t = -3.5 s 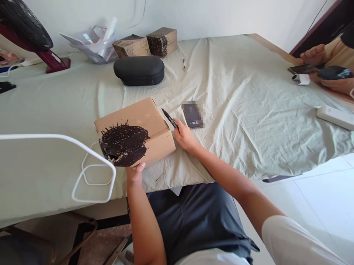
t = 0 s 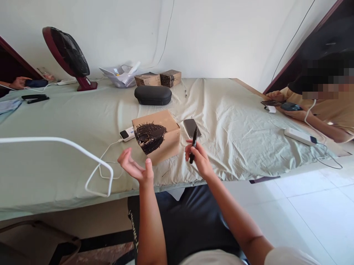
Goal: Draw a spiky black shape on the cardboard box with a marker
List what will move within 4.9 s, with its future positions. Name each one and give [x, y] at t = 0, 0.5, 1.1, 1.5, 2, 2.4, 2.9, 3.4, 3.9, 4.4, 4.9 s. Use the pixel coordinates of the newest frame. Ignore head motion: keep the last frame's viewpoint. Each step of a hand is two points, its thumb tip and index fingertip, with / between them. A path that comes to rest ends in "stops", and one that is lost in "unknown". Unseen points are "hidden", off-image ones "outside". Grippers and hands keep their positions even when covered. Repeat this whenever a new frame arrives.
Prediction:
cardboard box with spiky black drawing: [157, 135] [157, 135] [161, 137] [156, 136] [150, 133] [151, 133] [153, 133] [159, 130] stops
black marker: [194, 144] [193, 150] [200, 143] [202, 114] [184, 103] [181, 99] [181, 111] [181, 112] [197, 146] [207, 150] [207, 148]
black marker cap: [191, 158] [197, 169] [220, 154] [229, 107] [200, 89] [192, 83] [197, 108] [178, 133] [185, 161] [178, 161] [170, 162]
left hand: [150, 159]/[131, 152] [142, 153]/[132, 151] [160, 149]/[141, 133] [169, 154]/[141, 133] [167, 153]/[139, 132] [165, 150]/[142, 132] [168, 149]/[144, 132] [165, 151]/[139, 136] [189, 161]/[188, 166] [194, 161]/[186, 172] [172, 162]/[174, 170]
right hand: [191, 146]/[187, 142] [196, 150]/[185, 143] [191, 140]/[187, 135] [171, 112]/[174, 123] [154, 111]/[163, 125] [150, 113]/[165, 123] [156, 112]/[154, 115] [186, 106]/[183, 101] [201, 135]/[197, 135] [221, 137]/[209, 146] [215, 140]/[205, 154]

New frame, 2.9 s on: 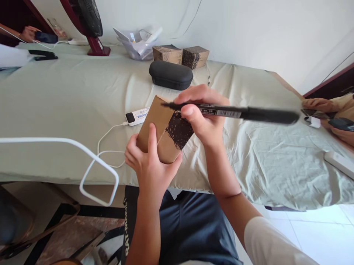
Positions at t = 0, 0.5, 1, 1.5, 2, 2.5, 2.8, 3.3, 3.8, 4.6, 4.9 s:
cardboard box with spiky black drawing: [165, 130] [173, 124] [180, 132] stops
black marker: [227, 112] [221, 112] [222, 161] [237, 174] [240, 173] [200, 173] [194, 173] [192, 174] [190, 169] [206, 159] [204, 159]
black marker cap: [272, 116] [205, 145] [200, 178] [192, 178] [182, 179] [171, 170] [173, 171] [176, 169] [178, 165] hidden hidden
left hand: [178, 152]/[153, 125] [173, 151]/[146, 126] [204, 176]/[201, 181] [214, 182]/[198, 190] [186, 185]/[184, 188] [180, 172]/[175, 165] [182, 174]/[179, 168] [184, 172]/[181, 167] [184, 167]/[186, 162] [160, 182]/[176, 184] [163, 263]/[178, 251]
right hand: [181, 106]/[174, 107] [236, 102]/[231, 93] [236, 152]/[228, 147] [275, 166]/[242, 168] [264, 170]/[232, 177] [189, 177]/[183, 172] [185, 177]/[179, 174] [183, 177]/[178, 175] [183, 172]/[182, 173] [204, 152]/[206, 162] [198, 156]/[201, 163]

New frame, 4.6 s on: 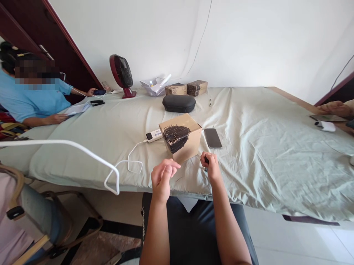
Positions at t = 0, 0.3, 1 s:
left hand: [169, 165]/[180, 170] [169, 188]/[179, 195] [218, 251]/[211, 247]
right hand: [204, 155]/[207, 164] [200, 159]/[203, 165] [191, 173]/[191, 170]

